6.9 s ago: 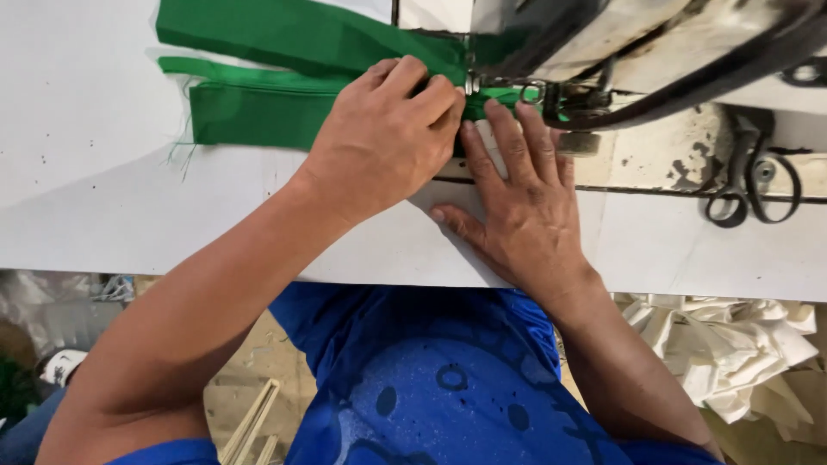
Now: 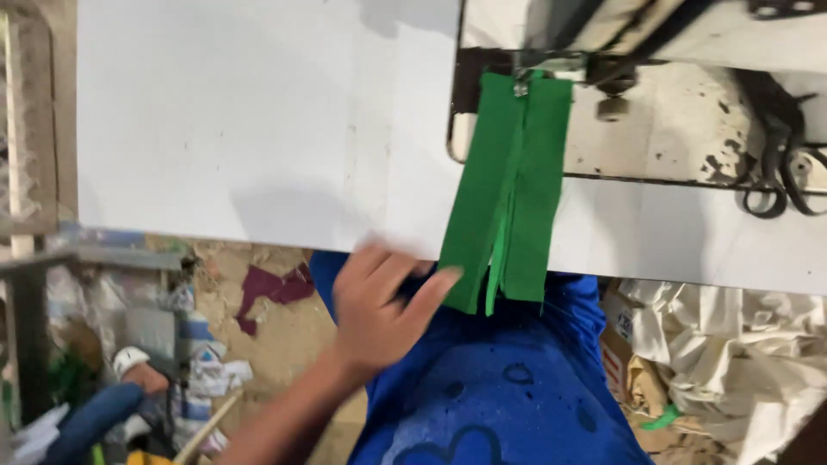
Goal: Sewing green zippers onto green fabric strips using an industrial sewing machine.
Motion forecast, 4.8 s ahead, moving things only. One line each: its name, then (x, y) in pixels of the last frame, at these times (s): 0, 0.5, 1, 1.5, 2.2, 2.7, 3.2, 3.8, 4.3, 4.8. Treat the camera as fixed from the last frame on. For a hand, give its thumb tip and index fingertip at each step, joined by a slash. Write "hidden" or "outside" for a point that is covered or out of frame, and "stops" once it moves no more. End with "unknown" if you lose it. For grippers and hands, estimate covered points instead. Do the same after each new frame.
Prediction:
green fabric strips with zipper: (509, 191) (515, 198) (513, 196) (524, 184) (521, 181) (521, 191) (522, 184) (518, 145) (513, 154) (525, 168)
left hand: (463, 268)/(447, 256) (487, 289)/(484, 288) (496, 279)/(505, 274) (526, 317)/(519, 227) (523, 309)/(510, 237) (475, 336)/(479, 274) (512, 149)/(509, 134) (501, 113)/(508, 101) (469, 189)/(522, 178) (521, 228)/(516, 219)

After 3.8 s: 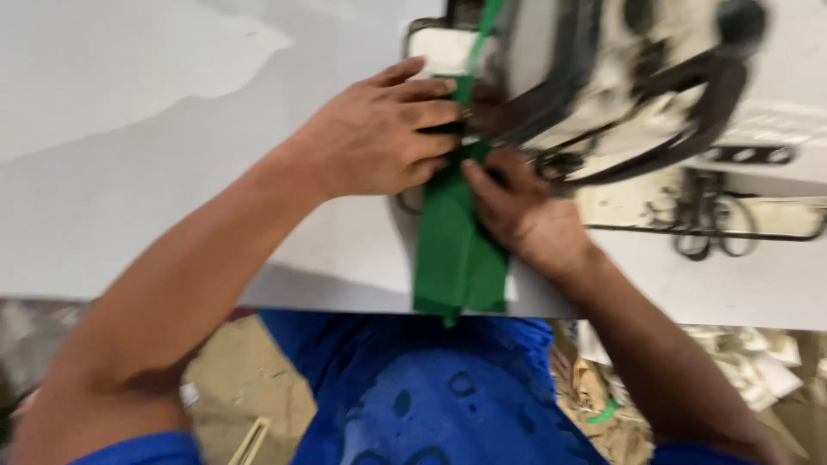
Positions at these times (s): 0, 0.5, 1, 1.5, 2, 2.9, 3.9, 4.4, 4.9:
green fabric strips with zipper: (459, 196) (453, 214) (465, 236) (461, 230) (461, 218) (460, 208) (463, 196) (460, 158) (459, 157)
left hand: (441, 164)/(448, 152) (409, 250)/(461, 250) (461, 305)/(456, 290) (455, 280)/(443, 217) (400, 273)/(433, 211) (440, 204)/(455, 187) (434, 207)/(449, 194) (437, 163)/(450, 151) (435, 302)/(429, 273)
right hand: (481, 194)/(467, 167) (475, 184)/(464, 166) (471, 212)/(459, 192) (458, 260)/(449, 237) (466, 249)/(457, 236) (458, 240)/(454, 232) (464, 253)/(459, 235) (471, 200)/(468, 190) (466, 206)/(462, 193)

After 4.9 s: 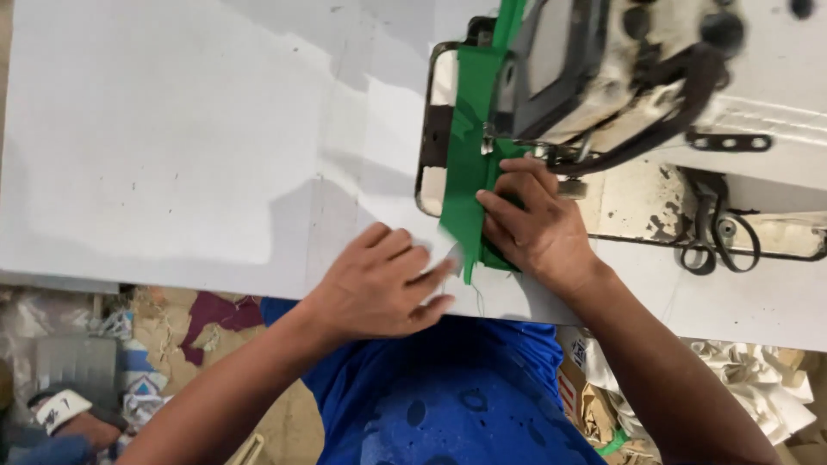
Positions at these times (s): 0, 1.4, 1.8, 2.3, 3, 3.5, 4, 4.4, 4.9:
green fabric strips with zipper: (481, 160) (479, 153) (478, 133) (480, 121) (478, 115) (483, 112) (488, 116) (485, 96) (482, 90)
left hand: (453, 295)/(448, 268) (448, 206)/(470, 180) (459, 213)/(456, 198) (478, 268)/(465, 231) (473, 285)/(472, 234) (482, 284)/(468, 244) (470, 247)/(464, 231) (466, 188)/(473, 176) (458, 186)/(469, 181)
right hand: (484, 208)/(480, 197) (487, 212)/(482, 193) (494, 198)/(486, 173) (489, 196)/(483, 185) (485, 215)/(481, 202) (484, 213)/(481, 210) (490, 219)/(485, 210) (494, 207)/(489, 185) (491, 192)/(486, 179)

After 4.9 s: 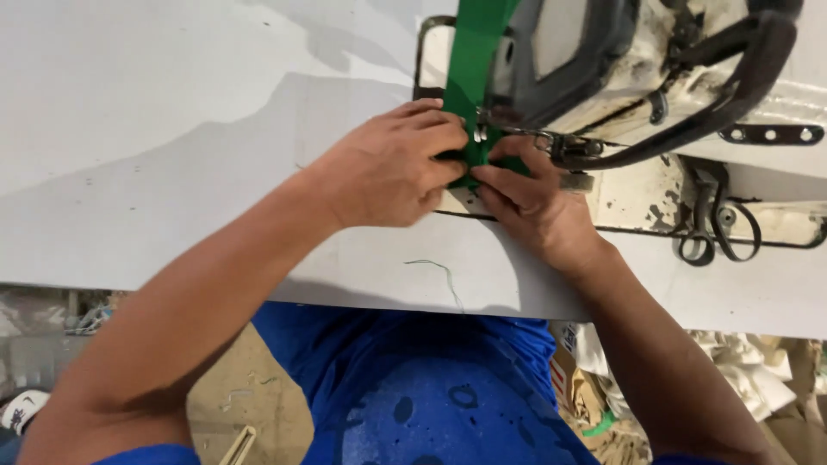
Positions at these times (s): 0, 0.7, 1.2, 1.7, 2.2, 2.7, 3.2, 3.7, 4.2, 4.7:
left hand: (448, 178)/(459, 173) (450, 183)/(461, 182) (470, 195)/(460, 183) (457, 174)/(452, 188) (460, 171)/(449, 185) (460, 178)/(459, 176) (462, 188)/(455, 175) (472, 184)/(460, 176) (478, 184)/(465, 173) (474, 155)/(466, 168)
right hand: (483, 184)/(478, 170) (518, 179)/(516, 164) (492, 177)/(483, 173) (501, 171)/(498, 158) (485, 180)/(473, 169) (480, 187)/(472, 173) (488, 178)/(469, 165) (488, 181)/(478, 165) (483, 173)/(483, 177) (482, 134)/(455, 143)

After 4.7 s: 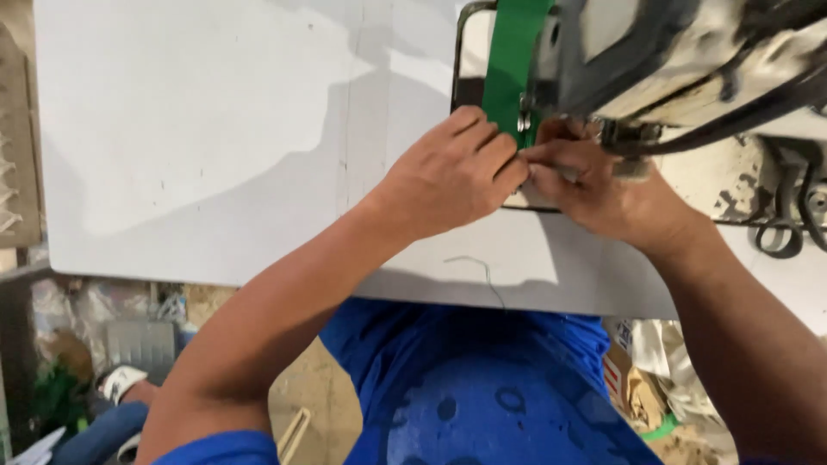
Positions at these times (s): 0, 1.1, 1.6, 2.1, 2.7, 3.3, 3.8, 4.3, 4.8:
green fabric strips with zipper: (512, 65) (528, 27) (528, 32) (521, 42) (518, 46) (514, 69) (515, 66) stops
left hand: (516, 155)/(509, 168) (518, 142)/(526, 134) (513, 147)/(512, 165) (508, 148)/(500, 168) (516, 177)/(511, 170) (495, 177)/(473, 197) (502, 180)/(504, 173) (500, 173)/(489, 188) (493, 168)/(487, 190)
right hand: (524, 134)/(496, 144) (535, 157)/(533, 152) (535, 161)/(536, 149) (535, 163)/(526, 147) (508, 178)/(519, 163) (547, 204)/(530, 173) (560, 196)/(546, 172) (557, 190)/(543, 166) (549, 181)/(544, 160)

